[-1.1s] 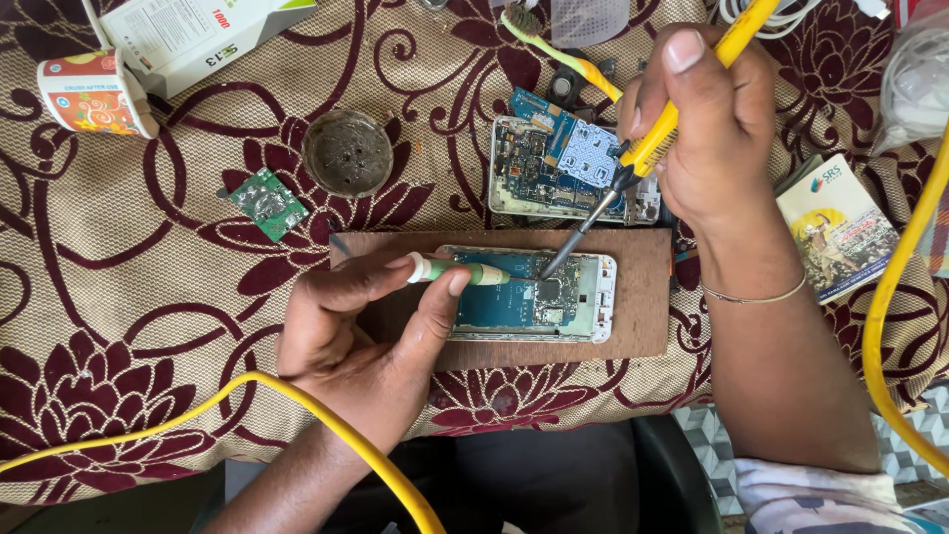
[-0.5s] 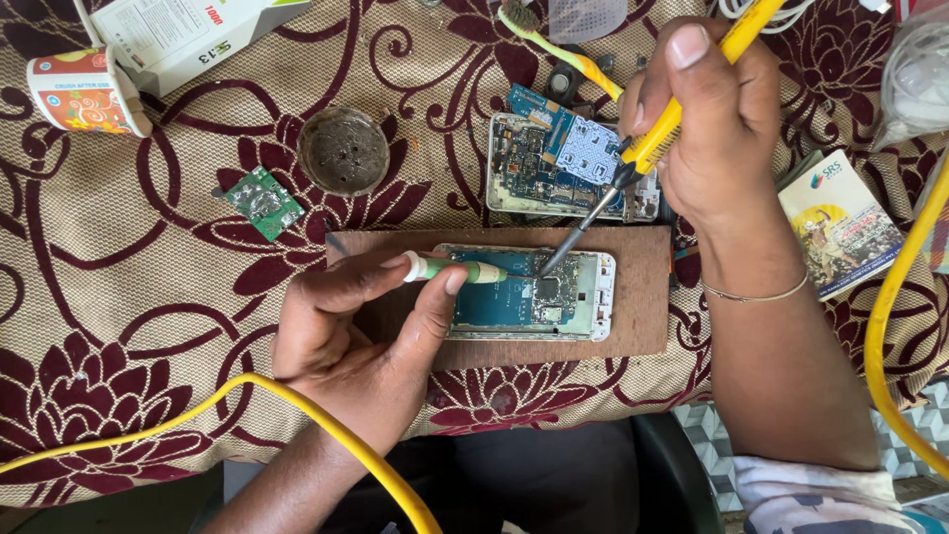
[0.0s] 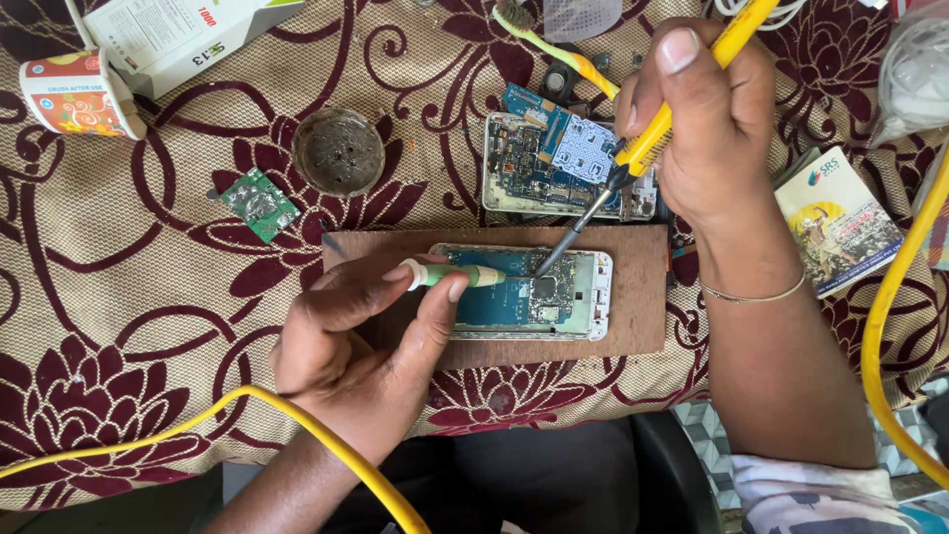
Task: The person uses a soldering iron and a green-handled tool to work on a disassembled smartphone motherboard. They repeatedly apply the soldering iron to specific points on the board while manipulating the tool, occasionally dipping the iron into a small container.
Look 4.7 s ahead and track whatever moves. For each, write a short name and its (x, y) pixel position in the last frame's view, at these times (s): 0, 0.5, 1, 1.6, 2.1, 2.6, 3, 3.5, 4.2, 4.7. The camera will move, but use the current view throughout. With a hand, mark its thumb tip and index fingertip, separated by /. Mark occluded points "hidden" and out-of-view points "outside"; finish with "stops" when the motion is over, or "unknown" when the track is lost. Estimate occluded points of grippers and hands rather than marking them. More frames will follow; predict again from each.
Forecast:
right hand: (682, 44)/(658, 117) (701, 42)/(667, 123) (696, 46)/(667, 121) (693, 46)/(664, 123) (690, 44)/(661, 122) (691, 46)/(662, 118) (692, 44)/(663, 116) (694, 47)/(665, 117) (695, 48)/(665, 122) (700, 49)/(674, 101)

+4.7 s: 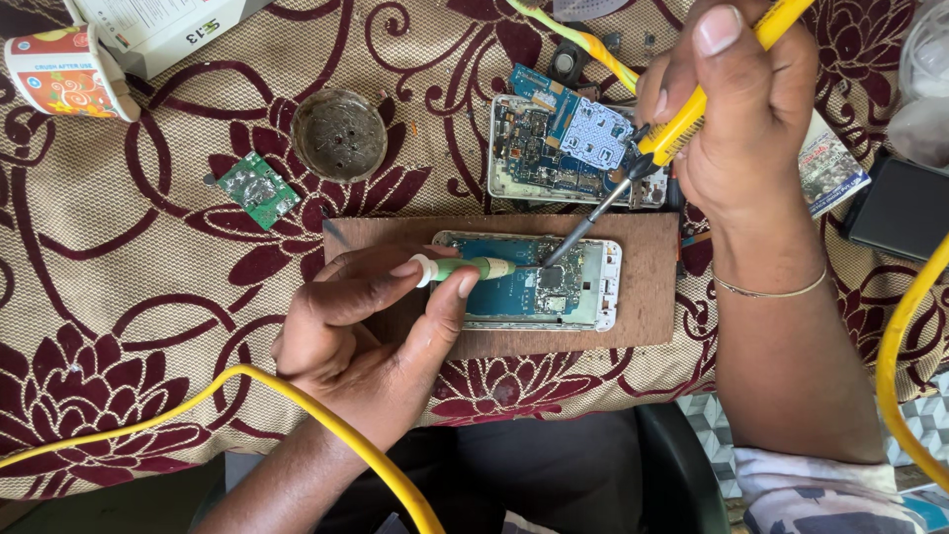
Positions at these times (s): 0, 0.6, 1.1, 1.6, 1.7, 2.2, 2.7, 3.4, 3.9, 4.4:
green-handled screwdriver: (472, 268) (473, 269) (474, 267) (475, 260) (476, 258) (484, 254) (489, 250) (496, 253) (488, 254) (483, 255)
left hand: (460, 288)/(391, 283) (461, 289)/(391, 281) (462, 290)/(397, 278) (459, 279)/(400, 266) (462, 276)/(402, 263) (471, 269)/(416, 263) (479, 264)/(425, 254) (489, 271)/(432, 253) (482, 270)/(425, 264) (473, 273)/(412, 259)

